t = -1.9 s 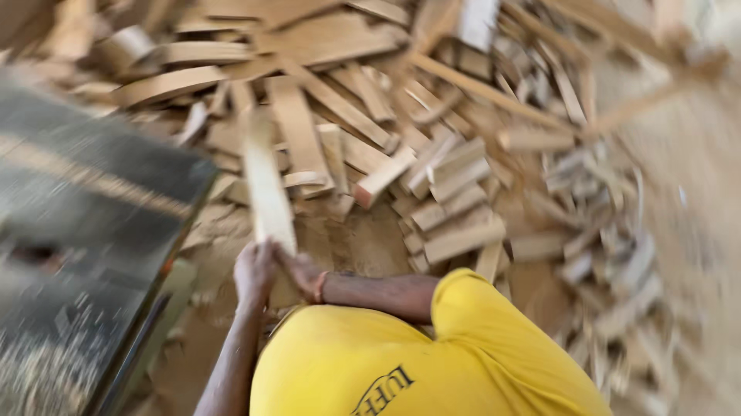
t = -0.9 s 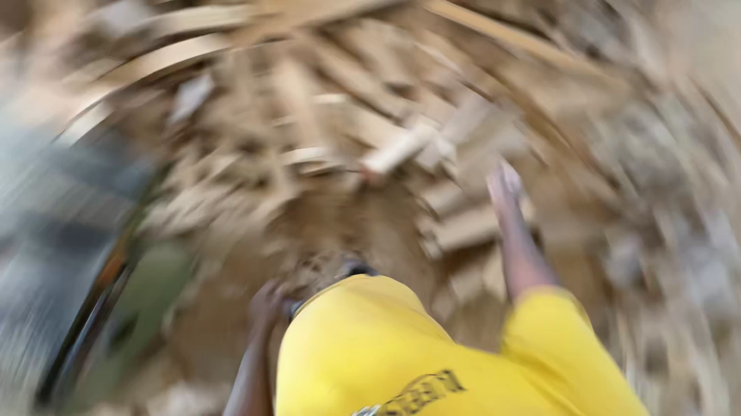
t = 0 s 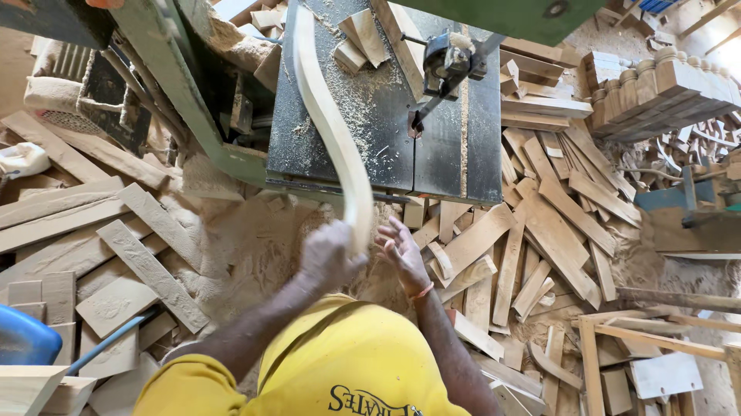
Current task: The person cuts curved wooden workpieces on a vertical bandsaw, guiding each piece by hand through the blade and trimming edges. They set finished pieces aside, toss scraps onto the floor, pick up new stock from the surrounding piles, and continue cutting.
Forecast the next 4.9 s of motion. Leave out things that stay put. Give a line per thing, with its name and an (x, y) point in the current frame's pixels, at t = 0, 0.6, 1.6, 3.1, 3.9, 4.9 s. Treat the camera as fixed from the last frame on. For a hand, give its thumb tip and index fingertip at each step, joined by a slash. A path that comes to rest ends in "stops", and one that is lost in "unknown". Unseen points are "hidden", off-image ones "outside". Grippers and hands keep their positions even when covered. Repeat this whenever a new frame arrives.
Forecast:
S-curved wooden leg: (333, 133) (420, 241) (487, 146) (489, 142) (485, 137) (491, 141)
left hand: (359, 248)/(344, 238) (391, 229)/(405, 204) (460, 152)/(457, 146) (460, 154)/(454, 142) (456, 148)/(454, 138) (461, 143)/(460, 135)
right hand: (390, 245)/(392, 222) (474, 316)/(476, 286) (489, 153)/(507, 134) (488, 153)/(509, 133) (487, 147)/(507, 125) (492, 152)/(507, 131)

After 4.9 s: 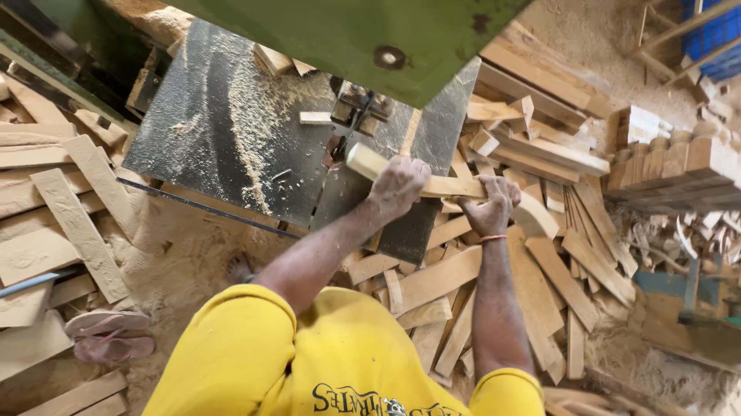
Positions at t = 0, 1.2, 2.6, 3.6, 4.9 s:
S-curved wooden leg: (452, 187) (421, 244) (428, 154) (429, 151) (431, 144)
left hand: (416, 182)/(416, 173) (391, 234)/(389, 221) (407, 167)/(401, 152) (409, 165)/(403, 150) (404, 163)/(395, 148)
right hand: (452, 199)/(474, 181) (451, 257)/(447, 240) (416, 173)/(427, 146) (413, 170)/(427, 144) (410, 166)/(423, 141)

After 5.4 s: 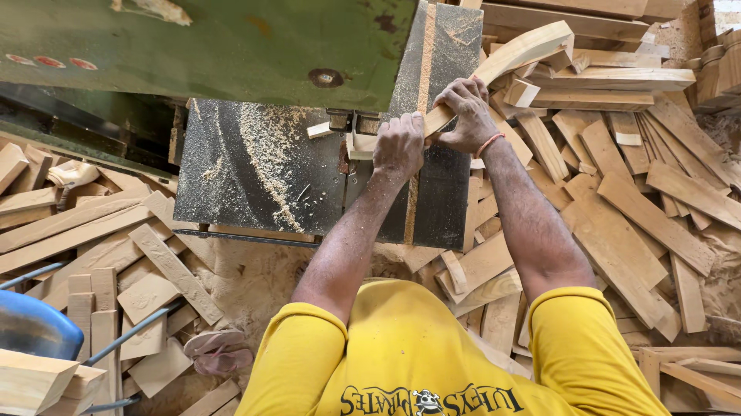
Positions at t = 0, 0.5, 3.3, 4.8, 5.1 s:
right hand: (431, 139)/(439, 107) (433, 129)/(433, 96) outside (351, 325)/(360, 318) (352, 304)/(362, 298)

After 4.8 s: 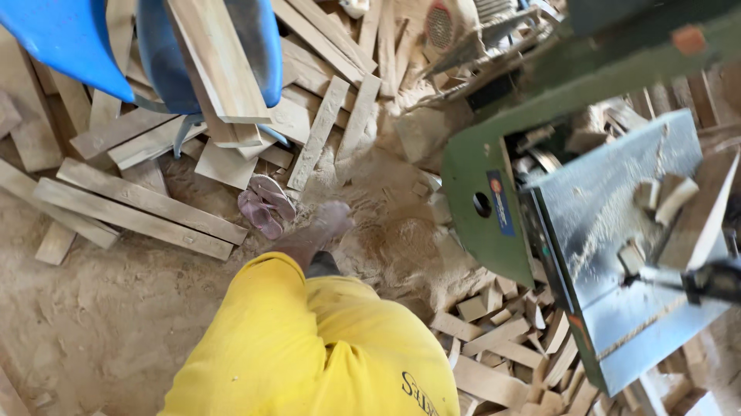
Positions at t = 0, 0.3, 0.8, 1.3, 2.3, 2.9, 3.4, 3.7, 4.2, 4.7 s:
wide wooden plank: (218, 58) (218, 58) (214, 48) (196, 80) (304, 151) (483, 327) (532, 400) (532, 393) (500, 373) (600, 413)
left hand: (358, 219)/(344, 208) (286, 116)/(225, 104) (276, 97)/(206, 79) (307, 133)/(263, 143) (261, 146)/(279, 147) (446, 272)/(453, 271) (486, 340)/(477, 332) (491, 344)/(484, 337) (519, 290)/(517, 274) (560, 285)/(563, 268)
right hand: (424, 334)/(422, 334) (440, 325)/(439, 325) (399, 285)/(404, 276) (312, 151)/(314, 128) (370, 172)/(373, 172) (424, 401)/(437, 377) outside/(451, 415) outside outside outside

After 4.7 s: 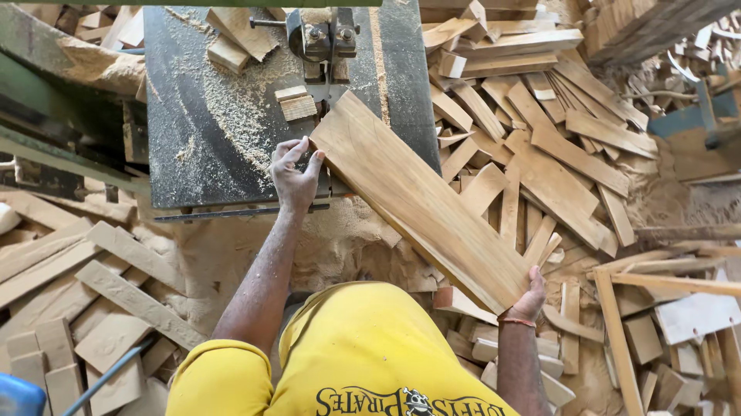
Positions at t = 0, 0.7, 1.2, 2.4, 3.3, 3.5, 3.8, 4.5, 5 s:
left hand: (320, 152)/(306, 139) (320, 130)/(312, 128) (317, 135)/(311, 139) (317, 130)/(309, 134) (316, 132)/(305, 136) (315, 131)/(305, 135) (316, 128)/(307, 131) (315, 116)/(306, 117) (316, 107)/(306, 110)
right hand: (537, 269)/(528, 260) (540, 248)/(528, 237) (538, 258)/(525, 249) (535, 272)/(513, 261) (529, 265)/(516, 256) (529, 264)/(516, 255) (529, 259)/(520, 251) (523, 263)/(510, 253) (519, 261)/(505, 250)

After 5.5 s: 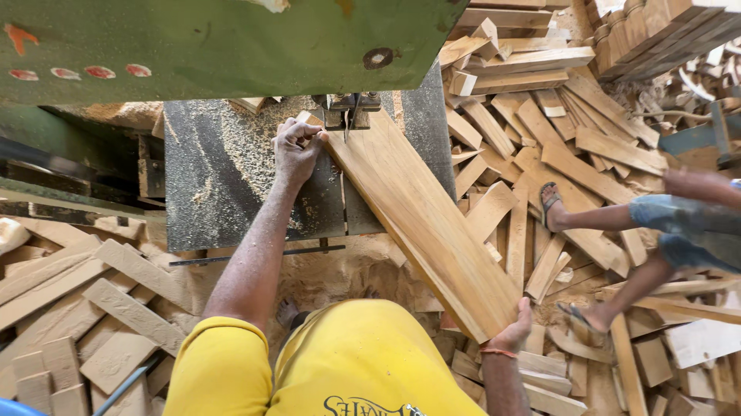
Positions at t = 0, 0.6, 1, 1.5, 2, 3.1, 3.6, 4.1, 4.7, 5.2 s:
wide wooden plank: (423, 220) (419, 218) (412, 223) (410, 222) (403, 229) (379, 222) (387, 227) (387, 225) (378, 222) (376, 211)
left hand: (329, 131)/(321, 130) (330, 119)/(325, 116) (334, 116)/(329, 106) (352, 198)/(345, 205) (383, 248)/(355, 240) (354, 257)/(336, 232) (355, 258)/(337, 231) (353, 256)/(338, 232) (349, 258)/(323, 247) (344, 246)/(318, 245)
right hand: (527, 300)/(509, 285) (516, 309)/(499, 294) (504, 319)/(485, 304) (491, 329)/(475, 318) (475, 339)/(456, 326) (424, 318)/(424, 297) (427, 313)/(423, 291) (425, 309)/(422, 290) (421, 309)/(418, 289) (417, 302)/(415, 284)

